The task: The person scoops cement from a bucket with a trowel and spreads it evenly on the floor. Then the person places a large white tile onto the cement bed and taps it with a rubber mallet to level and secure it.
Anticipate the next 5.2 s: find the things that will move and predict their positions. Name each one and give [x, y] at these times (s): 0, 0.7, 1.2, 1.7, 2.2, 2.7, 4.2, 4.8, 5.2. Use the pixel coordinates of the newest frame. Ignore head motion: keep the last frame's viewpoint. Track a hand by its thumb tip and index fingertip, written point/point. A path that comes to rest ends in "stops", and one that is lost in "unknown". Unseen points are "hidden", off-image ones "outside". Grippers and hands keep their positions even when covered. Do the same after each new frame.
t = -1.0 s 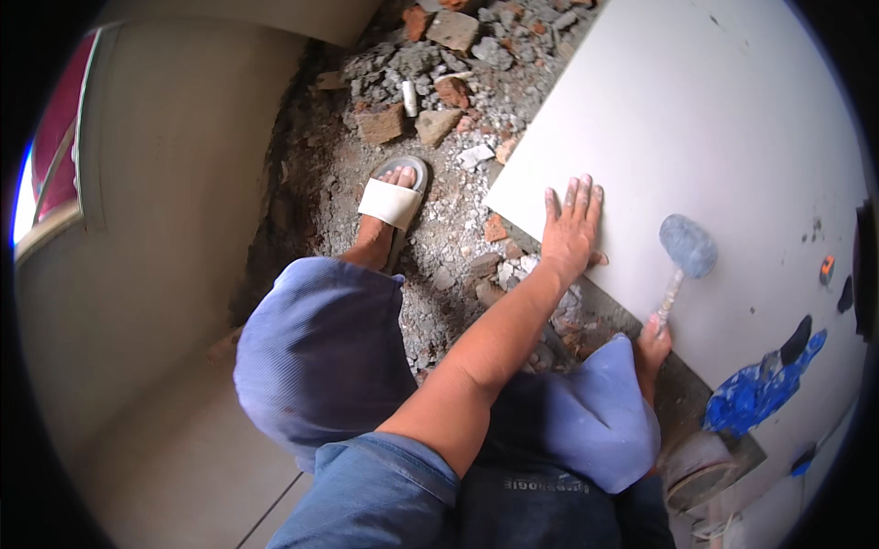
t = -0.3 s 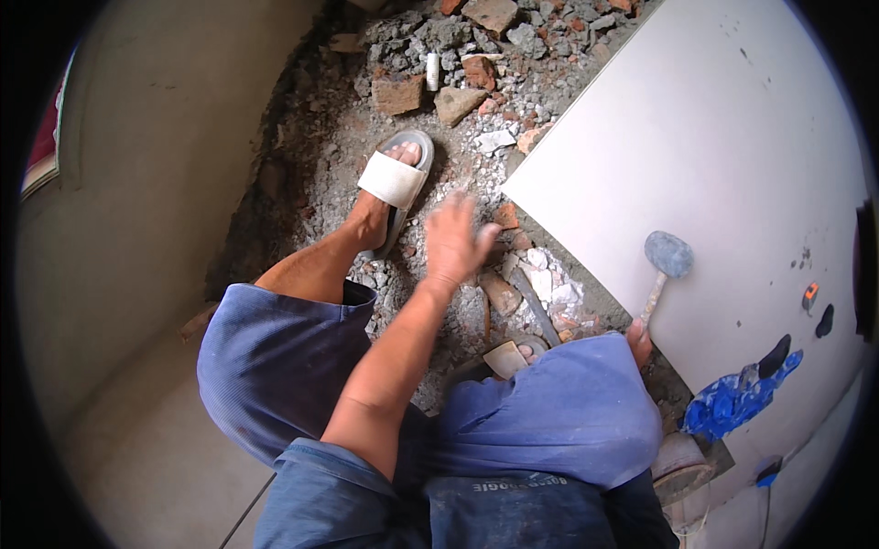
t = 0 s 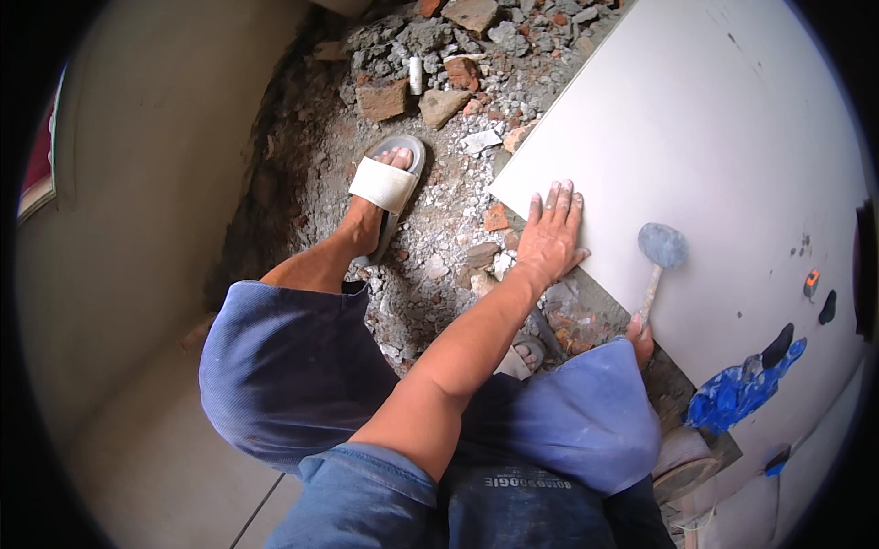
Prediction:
rubber mallet with wooden handle: [658, 268] [704, 222] [711, 221] [707, 226] [709, 225] [709, 225] [708, 224] [692, 219] [713, 257]
thin dark metal rod: [258, 511] [258, 511] [286, 495] [270, 470] [264, 463] [287, 481] [278, 482] hidden hidden
left hand: [590, 251]/[577, 196] [146, 338]/[155, 321] [283, 455]/[299, 447] [263, 442]/[282, 447] [259, 434]/[277, 439] [280, 459]/[300, 451] [285, 448]/[297, 443] [428, 105]/[434, 58] [575, 190]/[620, 136]
right hand: [637, 315]/[637, 318] [685, 261]/[689, 268] [690, 263]/[694, 272] [682, 268]/[684, 279] [684, 267]/[685, 277] [683, 267]/[685, 276] [682, 267]/[683, 277] [669, 271]/[672, 286] [665, 307]/[660, 308]

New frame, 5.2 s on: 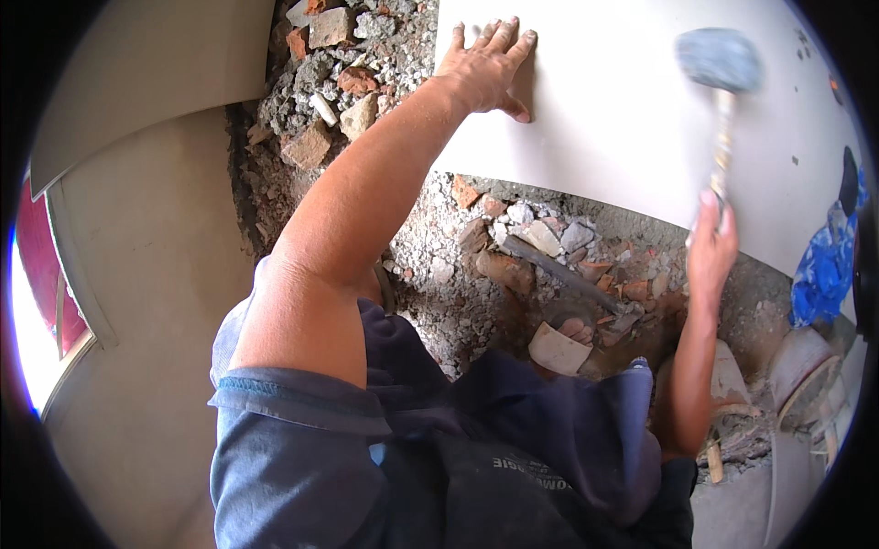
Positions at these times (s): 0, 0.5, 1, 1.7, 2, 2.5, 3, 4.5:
rubber mallet with wooden handle: [724, 102] [671, 143] [745, 167] [788, 161] [814, 171] hidden outside [795, 75]
right hand: [704, 193]/[702, 199] [662, 226]/[668, 224] [680, 251]/[686, 247] [737, 228]/[733, 235] [758, 180]/[756, 180] [744, 68]/[746, 86] outside [769, 134]/[768, 157]

